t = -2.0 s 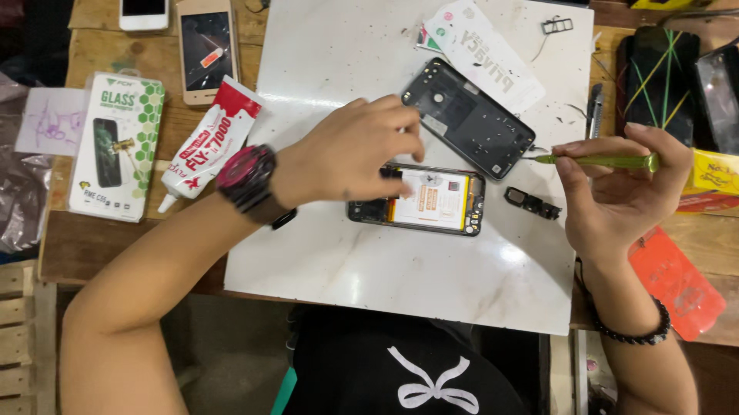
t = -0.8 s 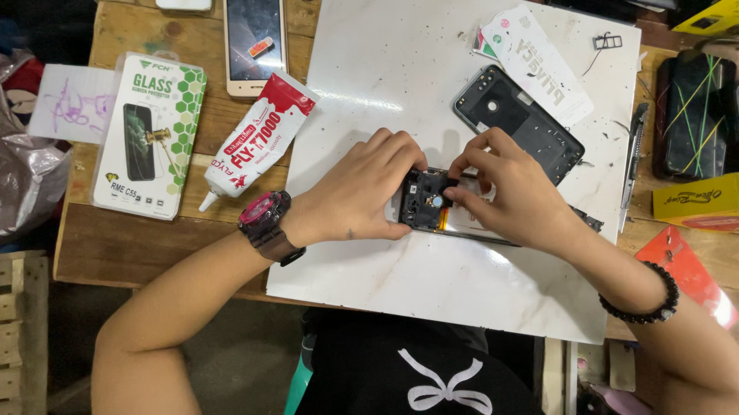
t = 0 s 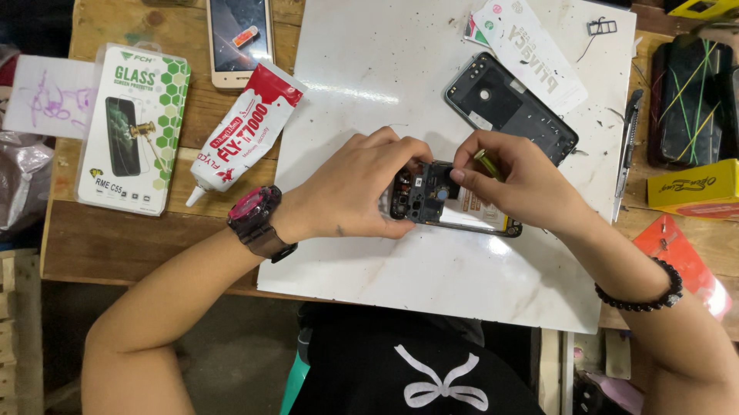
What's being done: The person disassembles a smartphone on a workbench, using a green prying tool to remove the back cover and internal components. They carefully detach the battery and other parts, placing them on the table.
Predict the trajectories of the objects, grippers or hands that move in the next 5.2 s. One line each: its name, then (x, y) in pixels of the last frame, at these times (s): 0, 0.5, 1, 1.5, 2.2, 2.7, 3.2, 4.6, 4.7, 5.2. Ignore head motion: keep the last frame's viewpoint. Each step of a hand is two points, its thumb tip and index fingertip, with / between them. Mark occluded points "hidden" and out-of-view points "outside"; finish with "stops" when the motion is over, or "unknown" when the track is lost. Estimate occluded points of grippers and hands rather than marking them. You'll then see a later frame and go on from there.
black plastic motherboard cover: (430, 193) (420, 187) (421, 186) (422, 184) (434, 175) (476, 120) (483, 101) stops
green screwdriver: (490, 165) (481, 221) (464, 211) (455, 206) (510, 193) (590, 186) (667, 178) (660, 155) (648, 161) (623, 175)
left hand: (410, 232)/(426, 167) (409, 221)/(417, 156) (410, 222)/(417, 155) (407, 222)/(415, 156) (411, 210)/(414, 150) (456, 155)/(465, 85) (482, 121)/(508, 39) (386, 321)/(404, 300) (398, 323)/(418, 305) (430, 332)/(452, 322)
right hand: (454, 177)/(459, 176) (441, 223)/(473, 228) (431, 222)/(452, 222) (430, 222)/(443, 217) (464, 195)/(486, 203) (606, 155)/(623, 180) (636, 146)/(645, 156) (678, 140)/(710, 121) (671, 146)/(700, 125) (640, 162)/(661, 143)

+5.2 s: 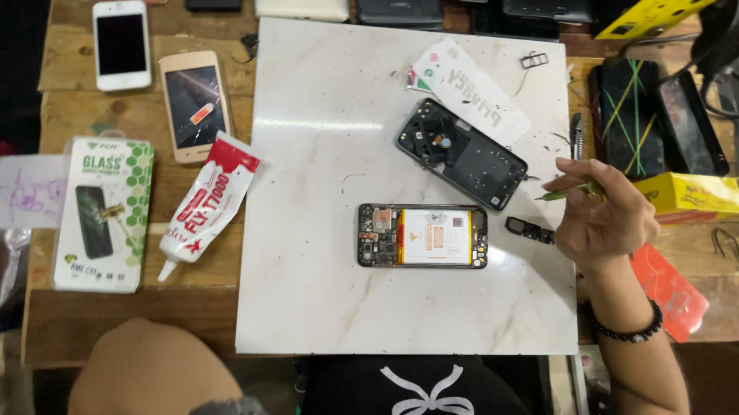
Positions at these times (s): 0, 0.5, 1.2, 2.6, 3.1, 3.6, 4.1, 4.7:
green screwdriver: (569, 193) (502, 181) (419, 168) (402, 176) (443, 171) (451, 184) (445, 178) (446, 179)
left hand: (396, 370)/(412, 360) (412, 342)/(425, 334) (379, 270)/(373, 193) (380, 266)/(373, 196) stops
right hand: (583, 179)/(597, 161) (524, 203)/(501, 193) (414, 212)/(401, 201) (408, 210)/(404, 196) (434, 220)/(431, 194) (444, 229)/(448, 202) (440, 214)/(443, 201) (445, 226)/(445, 206)

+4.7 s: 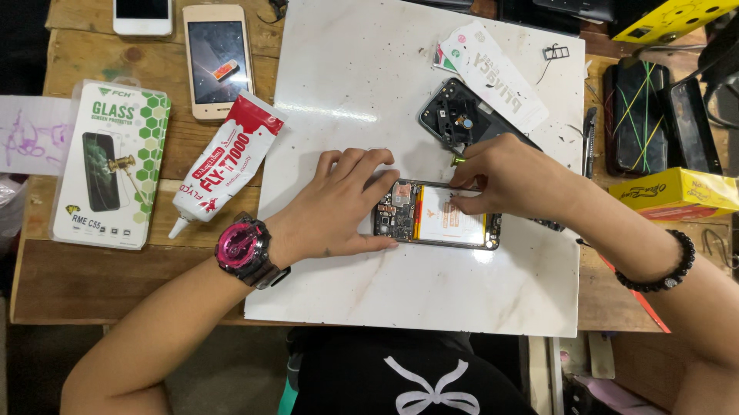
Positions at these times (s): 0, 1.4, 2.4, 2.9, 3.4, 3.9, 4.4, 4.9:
green screwdriver: (460, 161) (467, 166) (444, 155) (462, 165) (465, 173) (471, 178) (458, 170) (455, 166)
right hand: (457, 207)/(456, 188) (463, 197)/(461, 188) (447, 185)/(450, 178) (456, 201)/(446, 190) (444, 196)/(443, 189) (468, 203)/(451, 192) (430, 216)/(421, 183) (429, 240)/(429, 185)

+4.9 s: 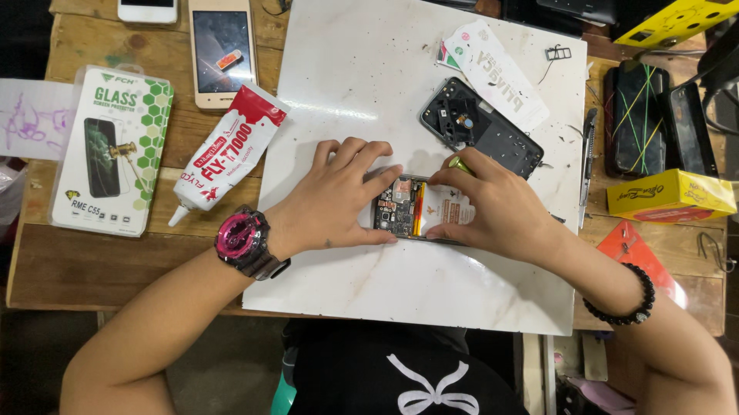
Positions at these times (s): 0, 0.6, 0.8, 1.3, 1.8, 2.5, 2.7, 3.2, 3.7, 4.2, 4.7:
green screwdriver: (460, 165) (458, 171) (456, 165) (452, 151) (437, 150) (473, 152) (479, 170) (469, 177) (484, 176) (466, 190) (475, 146)
right hand: (432, 238)/(433, 183) (433, 242)/(430, 187) (435, 242)/(429, 186) (428, 206)/(425, 180) (420, 195)/(424, 182) (460, 199)/(461, 178) (468, 211)/(466, 185) (468, 205)/(470, 195) (483, 202)/(479, 193) (482, 202)/(479, 190) (476, 186)/(464, 171)

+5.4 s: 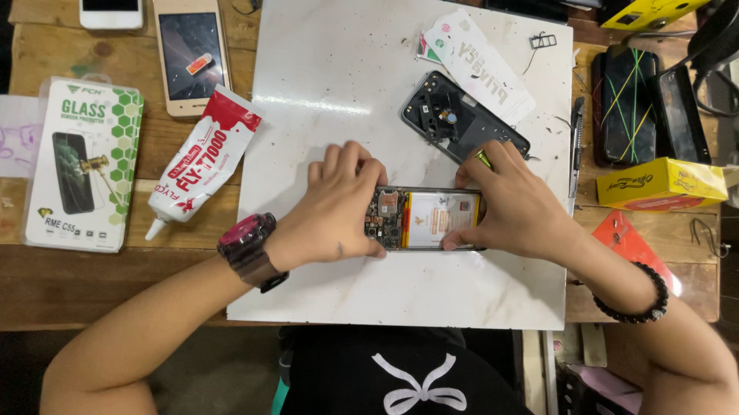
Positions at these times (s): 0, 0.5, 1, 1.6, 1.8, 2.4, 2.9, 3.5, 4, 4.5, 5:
opened smartphone with exposed battery: (426, 219) (435, 217) (430, 198) (416, 151) (426, 156) (425, 160) (424, 159) (424, 154) (422, 155) (418, 150) (417, 160)
green screwdriver: (482, 160) (504, 158) (513, 110) (481, 141) (487, 173) (480, 191) (479, 188) (480, 178) (477, 179) (478, 169) (472, 179)
left hand: (380, 260)/(379, 187) (386, 247)/(388, 192) (436, 207)/(454, 180) (411, 190)/(425, 132) (413, 201)/(426, 132) (409, 206)/(428, 136) (407, 206)/(426, 134) (410, 201)/(427, 130) (410, 203)/(425, 130) (409, 195)/(423, 132) (404, 204)/(414, 128)
right hand: (449, 248)/(465, 186) (473, 216)/(468, 192) (481, 171)/(478, 158) (422, 161)/(428, 149) (424, 173)/(430, 166) (425, 173)/(422, 177) (418, 173)/(424, 172) (420, 172)/(425, 169) (425, 168)/(423, 171) (428, 162)/(419, 161) (412, 176)/(416, 174)

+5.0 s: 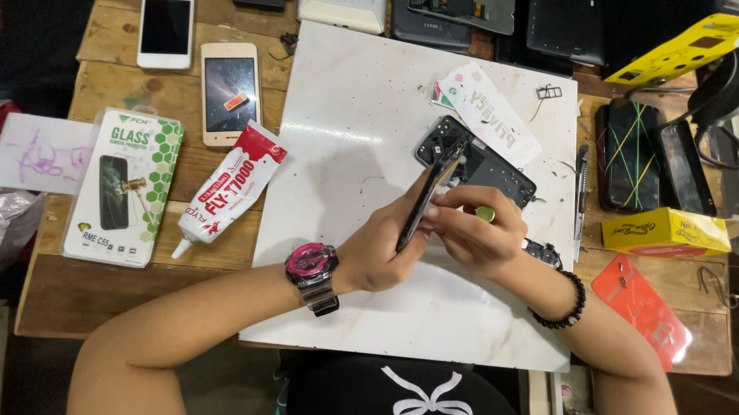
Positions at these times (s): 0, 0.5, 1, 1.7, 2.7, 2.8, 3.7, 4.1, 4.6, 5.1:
opened smartphone with exposed battery: (432, 194) (421, 186) (414, 188) (422, 194) (421, 195) (422, 194) (436, 208) (430, 225) (428, 228) (427, 232)
green screwdriver: (485, 214) (485, 226) (495, 227) (544, 144) stops
slim metal utility knife: (580, 198) (580, 198) (580, 198) (580, 198) (613, 172) (635, 115) (489, 127) (434, 164) hidden hidden
left hand: (418, 235)/(430, 163) (424, 206)/(438, 173) (414, 210)/(430, 172) (420, 221)/(441, 184) (418, 220)/(441, 186) (419, 220)/(442, 187) (425, 238)/(455, 198) (423, 247)/(454, 220) (424, 247)/(451, 223) (423, 247)/(449, 227)
right hand: (427, 208)/(430, 208) (470, 209)/(462, 199) (478, 255)/(496, 223) (610, 167)/(575, 153) (663, 159)/(647, 151) (702, 131)/(697, 126) (523, 158)/(512, 142) (474, 193)/(451, 177) (451, 199)/(444, 185) (451, 201)/(442, 188)

